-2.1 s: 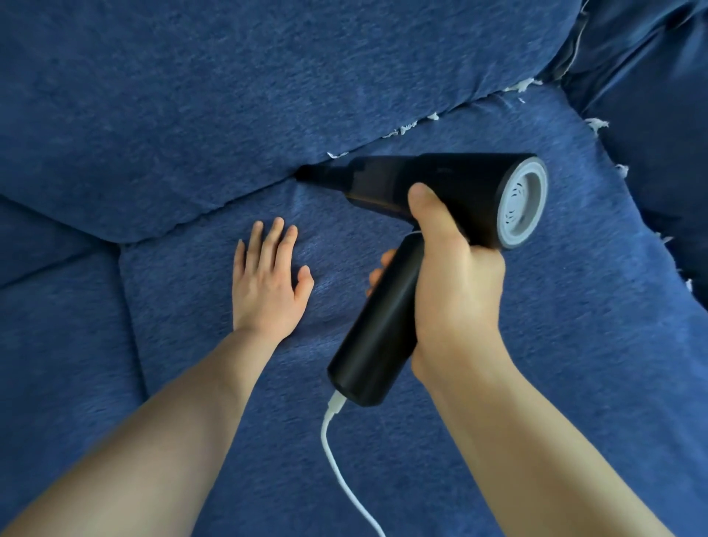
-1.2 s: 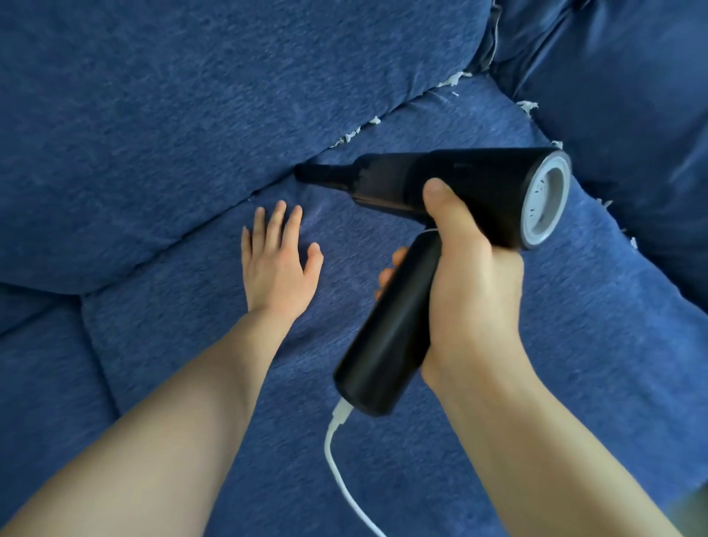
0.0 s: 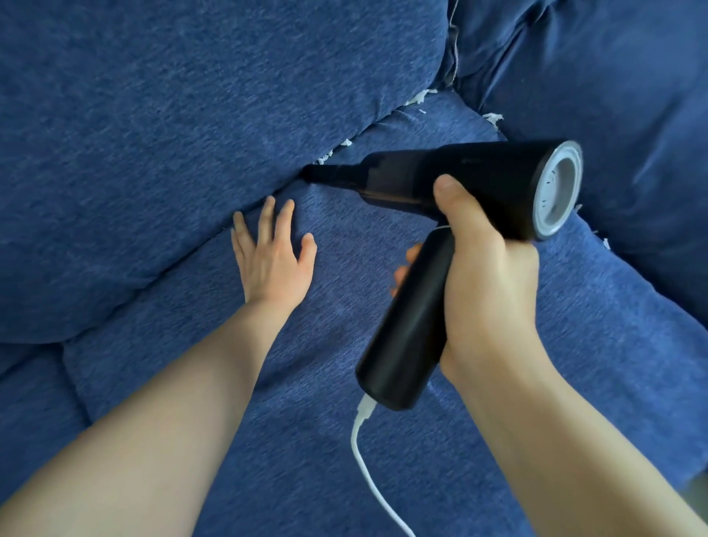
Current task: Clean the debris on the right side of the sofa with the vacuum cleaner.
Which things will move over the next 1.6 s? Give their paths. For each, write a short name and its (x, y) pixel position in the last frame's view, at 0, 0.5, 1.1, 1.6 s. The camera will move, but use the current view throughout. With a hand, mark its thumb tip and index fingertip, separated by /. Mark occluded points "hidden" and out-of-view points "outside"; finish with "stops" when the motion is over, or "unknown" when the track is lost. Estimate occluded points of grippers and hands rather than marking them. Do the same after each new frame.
black handheld vacuum cleaner: (440, 214) (445, 197) (487, 176) (475, 177)
right hand: (432, 174)/(426, 206) (438, 160)/(429, 197) (480, 133)/(476, 168) (464, 140)/(469, 172)

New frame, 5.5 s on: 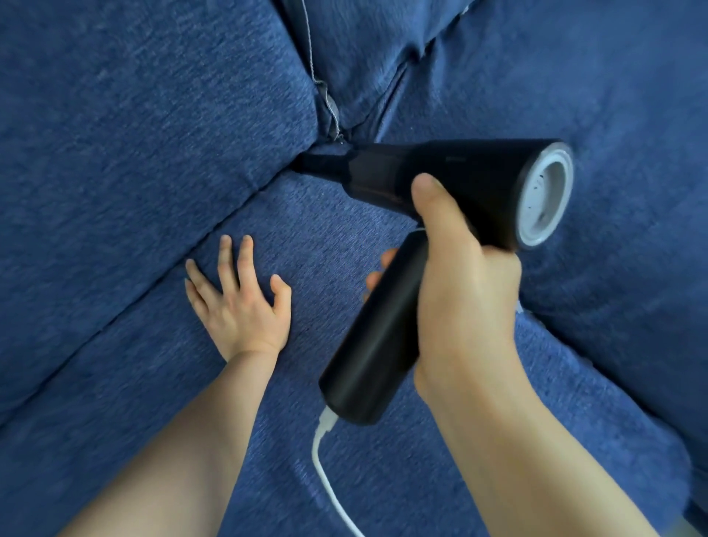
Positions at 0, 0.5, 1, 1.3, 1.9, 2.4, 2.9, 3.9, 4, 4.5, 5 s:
black handheld vacuum cleaner: hidden (454, 239) (442, 188) (361, 196) (511, 120) (637, 41) (642, 63) (670, 39) (650, 46) (590, 54) (497, 108)
left hand: (269, 277)/(243, 243) (271, 276)/(244, 243) (272, 276)/(245, 245) (271, 276)/(244, 244) (286, 265)/(258, 237) (375, 255)/(335, 224) (375, 257)/(334, 225) (382, 261)/(356, 220) (381, 261)/(362, 222) (421, 240)/(390, 202) (414, 261)/(376, 221)

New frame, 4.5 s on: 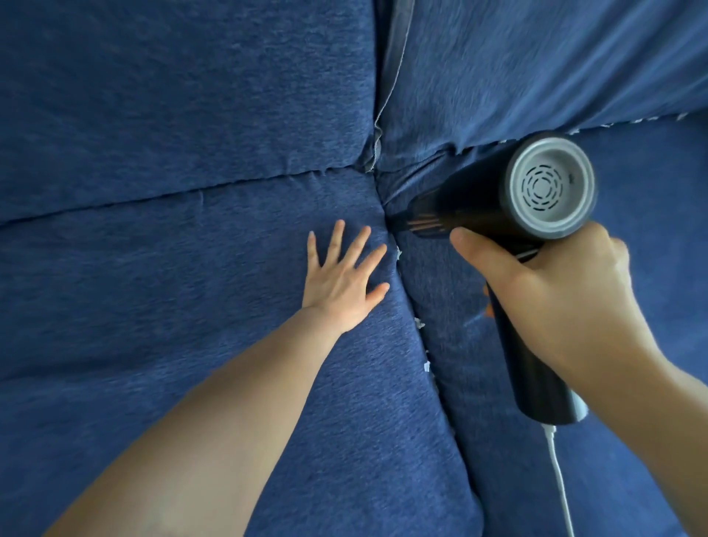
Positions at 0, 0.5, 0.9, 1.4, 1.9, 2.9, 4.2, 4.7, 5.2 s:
black handheld vacuum cleaner: (511, 235) (463, 230) (489, 245) (508, 288) (542, 318) (609, 414) (645, 481) (657, 509) (669, 536)
left hand: (386, 281)/(379, 241) (372, 293)/(362, 249) (373, 294)/(364, 249) (372, 292)/(364, 250) (371, 293)/(369, 255) (398, 325)/(392, 285) (405, 359)/(399, 311) (401, 354)/(402, 314) (418, 378)/(400, 318)
right hand: (460, 225)/(499, 272) (416, 223)/(456, 251) (441, 237)/(475, 273) (457, 282)/(486, 312) (499, 311)/(516, 342) (555, 406)/(584, 445) (583, 477)/(598, 491) unknown

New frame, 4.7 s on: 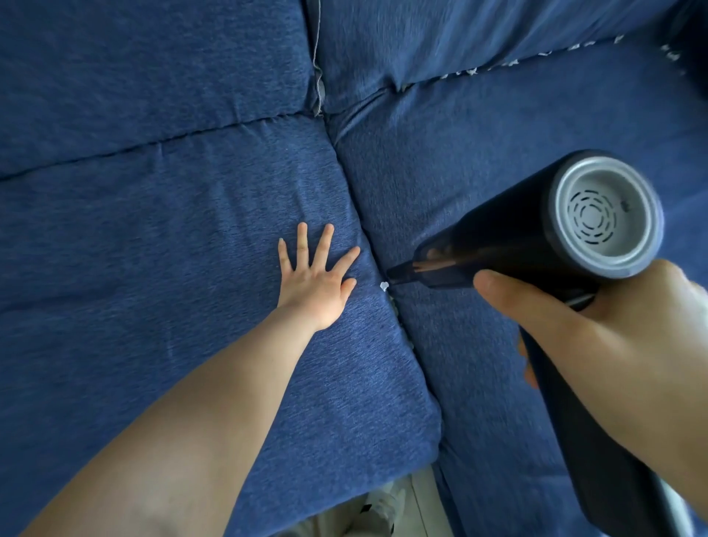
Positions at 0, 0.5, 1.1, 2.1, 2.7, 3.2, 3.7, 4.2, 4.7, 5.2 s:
black handheld vacuum cleaner: (502, 287) (514, 310) (509, 306) (512, 315) (573, 322) (548, 346) (575, 353) (610, 368) (593, 325) (658, 134)
left hand: (355, 274)/(355, 240) (372, 294)/(353, 243) (366, 295)/(355, 246) (390, 309)/(358, 252) (389, 333)/(363, 264) (387, 334)/(364, 266) (384, 337)/(370, 277) (383, 338)/(368, 278) (383, 338)/(369, 279) (367, 293)/(355, 251)

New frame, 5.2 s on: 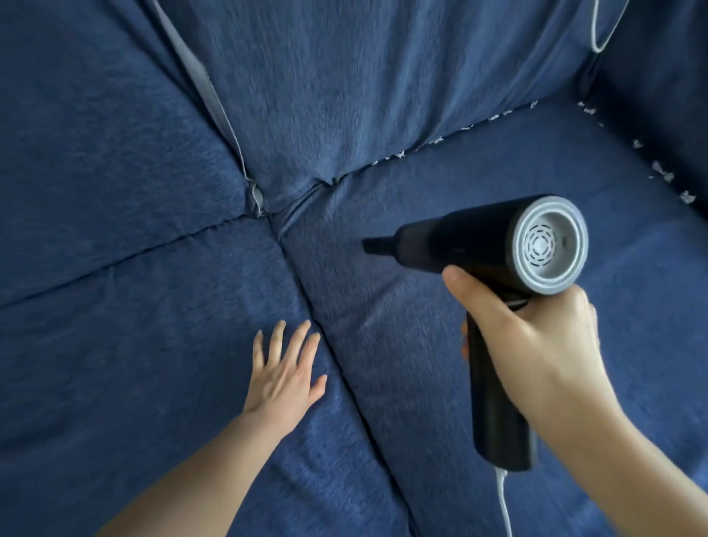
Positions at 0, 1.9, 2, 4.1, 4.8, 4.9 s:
black handheld vacuum cleaner: (498, 283) hidden hidden (544, 191) (563, 196) (557, 194)

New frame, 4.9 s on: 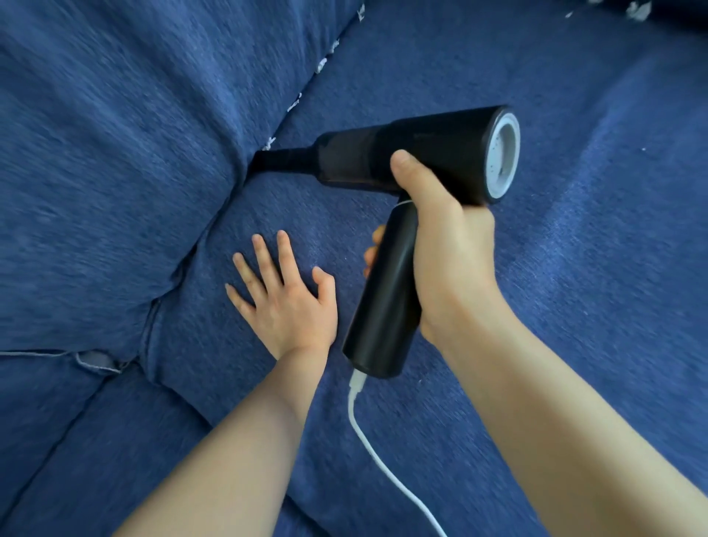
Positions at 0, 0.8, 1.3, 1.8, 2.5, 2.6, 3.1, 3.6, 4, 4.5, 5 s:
black handheld vacuum cleaner: (400, 192) (402, 128) (457, 83) (469, 80) (495, 25) (494, 31) (516, 1) outside outside outside outside
left hand: (313, 271)/(280, 239) (345, 199)/(317, 168) (351, 202)/(321, 167) (357, 203)/(324, 173) (383, 137)/(350, 107) (385, 138)/(350, 109) (383, 142)/(352, 116) (380, 147)/(351, 118) (372, 133)/(349, 117) (378, 151)/(349, 120) (378, 151)/(349, 120)
right hand: (387, 152)/(387, 206) (376, 73)/(381, 130) (443, 27)/(446, 63) (454, 32)/(451, 95) outside/(483, 0) outside/(476, 18) outside outside outside outside outside

